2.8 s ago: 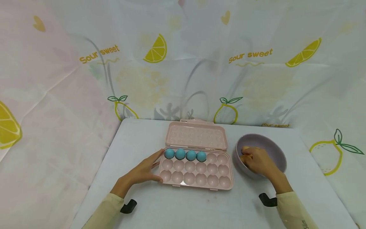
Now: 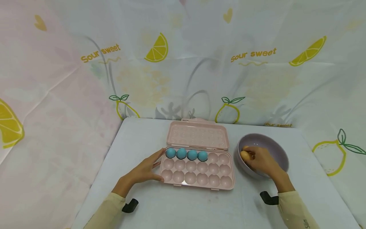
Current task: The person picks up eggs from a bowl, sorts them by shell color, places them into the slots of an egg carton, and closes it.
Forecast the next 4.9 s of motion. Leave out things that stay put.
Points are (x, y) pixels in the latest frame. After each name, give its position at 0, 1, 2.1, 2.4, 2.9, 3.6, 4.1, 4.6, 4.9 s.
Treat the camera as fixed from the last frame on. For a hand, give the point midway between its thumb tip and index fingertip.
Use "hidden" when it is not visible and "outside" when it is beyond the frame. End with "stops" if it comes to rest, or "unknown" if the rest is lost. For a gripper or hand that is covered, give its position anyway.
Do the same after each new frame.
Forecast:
yellow-brown egg: (245, 156) (211, 145) (180, 156) (176, 157) (172, 159) (169, 163) stops
right hand: (241, 156) (208, 147) (176, 158) (172, 158) (168, 160) (166, 163) (165, 163) (168, 162) (172, 157)

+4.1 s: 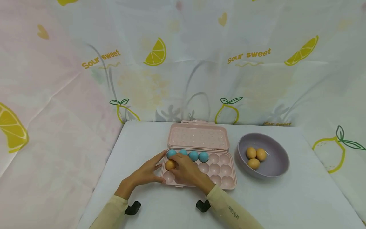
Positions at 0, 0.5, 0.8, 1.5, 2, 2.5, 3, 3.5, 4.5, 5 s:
right hand: (166, 164) (169, 163) (172, 159) (208, 144) (238, 146) (251, 159) (254, 164) (252, 161) stops

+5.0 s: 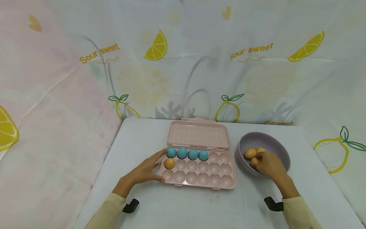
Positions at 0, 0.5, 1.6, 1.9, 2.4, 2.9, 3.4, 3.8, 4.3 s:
yellow-brown egg: (255, 162) (251, 154) (227, 147) (217, 148) (201, 151) (191, 154) (183, 158) (181, 160) (180, 162)
right hand: (252, 160) (252, 153) (223, 146) (214, 149) (197, 151) (187, 154) (180, 159) (177, 160) (176, 160)

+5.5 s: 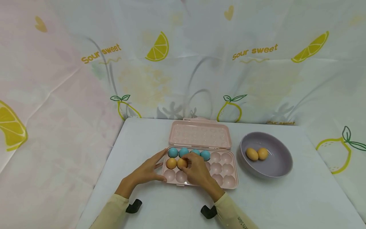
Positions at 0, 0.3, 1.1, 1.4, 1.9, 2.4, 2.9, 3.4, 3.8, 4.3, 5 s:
yellow-brown egg: (252, 154) (252, 154) (252, 154) (252, 154) (251, 153) (249, 153) (248, 154) (248, 154) (248, 154) (249, 153) (252, 145)
right hand: (178, 164) (179, 163) (202, 145) (222, 139) (244, 141) (248, 148) (245, 154) (247, 157) (247, 156) (247, 152) (249, 145)

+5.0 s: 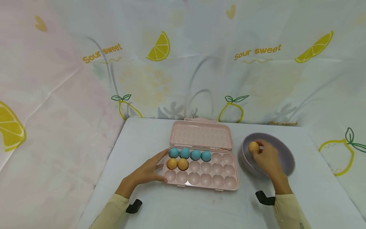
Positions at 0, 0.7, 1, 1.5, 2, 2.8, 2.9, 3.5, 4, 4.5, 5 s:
yellow-brown egg: (254, 147) (242, 141) (239, 140) (228, 143) (219, 147) (204, 157) (202, 158) (195, 164) stops
right hand: (251, 146) (240, 141) (236, 141) (226, 144) (217, 149) (202, 159) (200, 160) (192, 165) stops

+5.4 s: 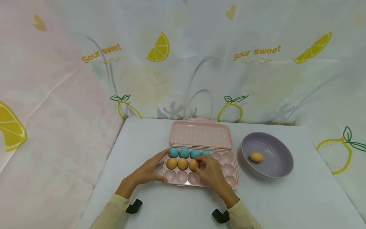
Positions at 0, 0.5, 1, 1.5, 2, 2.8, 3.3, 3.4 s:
right hand: (192, 164) (205, 151) (231, 141) (249, 148) (252, 152) (253, 158) stops

